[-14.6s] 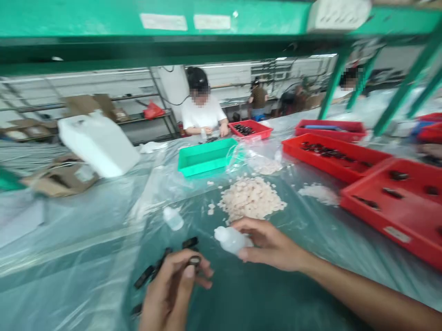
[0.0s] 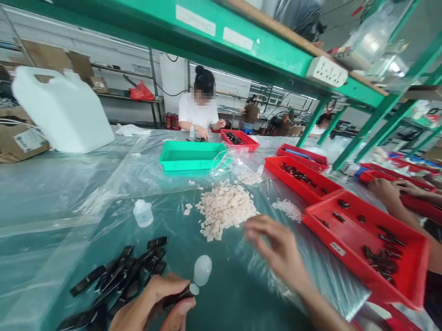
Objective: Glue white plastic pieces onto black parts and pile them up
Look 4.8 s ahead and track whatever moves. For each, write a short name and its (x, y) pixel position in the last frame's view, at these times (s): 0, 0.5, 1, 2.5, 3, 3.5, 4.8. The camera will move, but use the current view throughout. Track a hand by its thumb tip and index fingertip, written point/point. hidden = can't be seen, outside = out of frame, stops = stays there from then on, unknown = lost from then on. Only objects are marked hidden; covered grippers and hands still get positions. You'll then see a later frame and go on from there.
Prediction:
translucent squeeze glue bottle: (202, 269) (202, 269) (202, 269) (202, 269) (202, 269) (202, 269) (214, 255)
small black plastic part: hidden hidden (179, 312) hidden (249, 260) hidden hidden
right hand: (250, 235)/(245, 230) (281, 208)/(283, 211) (208, 302)/(199, 306) unknown

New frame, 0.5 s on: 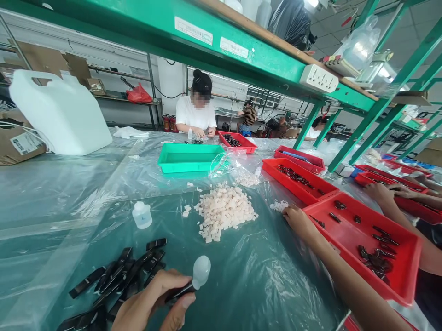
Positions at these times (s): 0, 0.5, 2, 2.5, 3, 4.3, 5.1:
translucent squeeze glue bottle: (201, 270) (201, 270) (201, 270) (201, 270) (201, 270) (212, 255) (219, 258)
small black plastic part: hidden (179, 309) hidden (247, 259) hidden hidden hidden
small black plastic part: hidden hidden hidden hidden hidden (168, 259) (178, 263)
right hand: (277, 209)/(279, 212) (207, 298)/(199, 302) unknown

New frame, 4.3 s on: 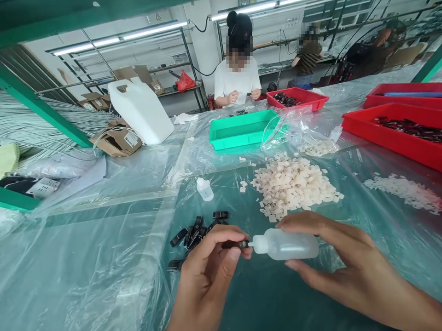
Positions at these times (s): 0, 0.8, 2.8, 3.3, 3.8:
translucent squeeze glue bottle: (287, 245) (299, 252) hidden hidden (334, 254)
small black plastic part: (235, 245) (245, 248) (253, 256) (249, 250) (244, 245)
left hand: (237, 242)/(247, 241) (243, 251)/(252, 242) (241, 257)/(259, 249) unknown
right hand: (290, 255)/(280, 230) (308, 265)/(289, 241) unknown

